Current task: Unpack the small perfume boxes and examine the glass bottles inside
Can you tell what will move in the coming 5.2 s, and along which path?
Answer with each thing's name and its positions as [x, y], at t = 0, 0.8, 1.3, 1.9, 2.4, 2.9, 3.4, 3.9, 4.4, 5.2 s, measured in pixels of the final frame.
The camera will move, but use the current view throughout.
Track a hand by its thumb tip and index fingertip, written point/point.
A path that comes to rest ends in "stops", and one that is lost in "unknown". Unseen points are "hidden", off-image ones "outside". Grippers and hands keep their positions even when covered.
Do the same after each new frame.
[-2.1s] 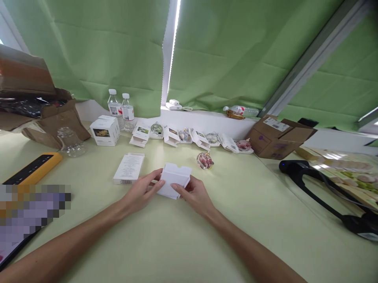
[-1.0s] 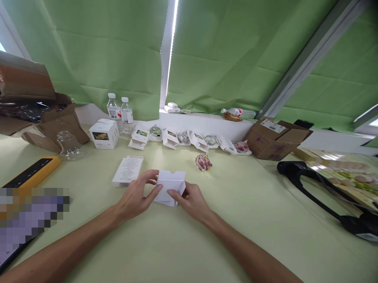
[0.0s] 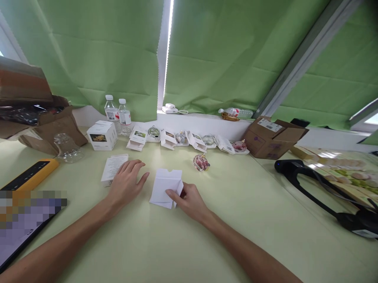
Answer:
flat white printed perfume box: [116, 169] [137, 174] [142, 175] [144, 178] stops
left hand: [147, 174]/[145, 166] [149, 181]/[150, 171] [152, 183]/[154, 175] [152, 184]/[157, 180] [151, 184]/[157, 175] [151, 183]/[156, 175] stops

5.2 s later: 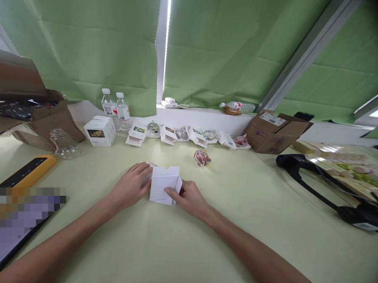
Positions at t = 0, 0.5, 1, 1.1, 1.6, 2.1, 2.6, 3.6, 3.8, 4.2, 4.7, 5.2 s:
white cardboard insert: [165, 185] [165, 185] [165, 185] [165, 185] [165, 185] [165, 185] [165, 185] [165, 185] [165, 185] [165, 186] [166, 185] [184, 166]
left hand: [151, 180]/[157, 174] [150, 180]/[156, 174] [150, 180]/[156, 175] [151, 180]/[156, 174] [150, 180]/[156, 175] [150, 180]/[156, 174] [151, 180]/[156, 174] [150, 180]/[156, 175] [151, 180]/[156, 174] [150, 180]/[157, 173] [152, 179]/[145, 165] [157, 180]/[146, 154]
right hand: [168, 190]/[175, 197] [168, 190]/[176, 197] [168, 191]/[176, 197] [168, 191]/[177, 198] [168, 191]/[177, 198] [168, 191]/[177, 198] [168, 191]/[176, 197] [168, 191]/[176, 198] [168, 191]/[176, 198] [166, 193]/[167, 185] [168, 190]/[171, 191] [184, 171]/[185, 176]

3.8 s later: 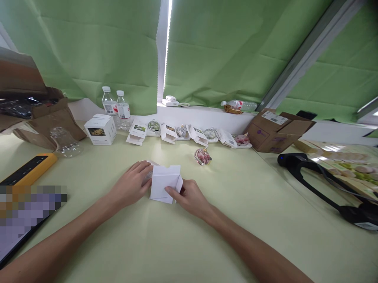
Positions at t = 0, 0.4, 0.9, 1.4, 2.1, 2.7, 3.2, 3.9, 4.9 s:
white cardboard insert: [166, 184] [166, 185] [166, 183] [185, 164] [186, 165] [189, 161] [186, 163] [183, 166] [185, 170]
flat white printed perfume box: [145, 175] [144, 174] [145, 173] [148, 173] [155, 202] [158, 202] [156, 195] stops
left hand: [151, 179]/[157, 173] [151, 178]/[157, 172] [152, 177]/[145, 163] [157, 178]/[147, 152] [167, 191]/[164, 170] [167, 193]/[162, 170] [163, 187]/[156, 167] [163, 191]/[160, 169] [165, 192]/[163, 170]
right hand: [169, 189]/[177, 196] [167, 192]/[168, 183] [169, 188]/[172, 190] [185, 169]/[186, 175] [185, 169]/[181, 167] [189, 166]/[184, 163] [186, 168]/[182, 172] [182, 173]/[184, 183] [178, 177]/[178, 177]

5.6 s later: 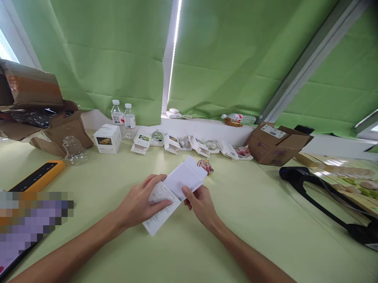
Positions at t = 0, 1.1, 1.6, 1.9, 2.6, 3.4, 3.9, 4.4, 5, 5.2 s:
white cardboard insert: [183, 180] [179, 182] [178, 181] [177, 181] [176, 182] [173, 182] stops
right hand: [183, 186]/[185, 194] [192, 182]/[185, 188] [186, 185]/[182, 183] [185, 185]/[181, 183] [184, 187]/[179, 185] [181, 189]/[178, 196] [180, 190]/[176, 197] stops

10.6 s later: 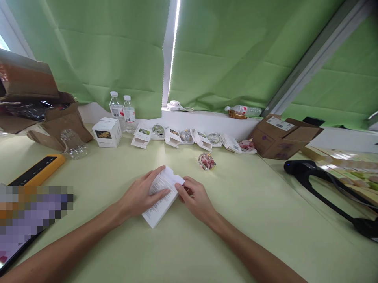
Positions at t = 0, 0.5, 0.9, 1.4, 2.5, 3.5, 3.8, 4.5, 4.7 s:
flat white printed perfume box: [160, 199] [160, 199] [160, 199] [159, 196] [145, 173] [141, 168] stops
round pink floral ornament: [207, 161] [207, 161] [207, 161] [207, 161] [207, 161] [200, 165] [187, 170] [174, 180] [174, 179]
left hand: [167, 189]/[163, 169] [167, 189]/[164, 170] [166, 189]/[163, 170] [164, 185]/[160, 169] [152, 180]/[156, 175] [164, 191]/[172, 181] [162, 186]/[167, 170] [165, 184]/[169, 179] [164, 184]/[167, 179]
right hand: [178, 185]/[179, 196] [177, 186]/[175, 193] [177, 187]/[173, 183] [177, 187]/[175, 175] [197, 171]/[194, 163] [205, 167]/[202, 161] [195, 174]/[189, 164] [192, 174]/[188, 164] [207, 164]/[206, 155]

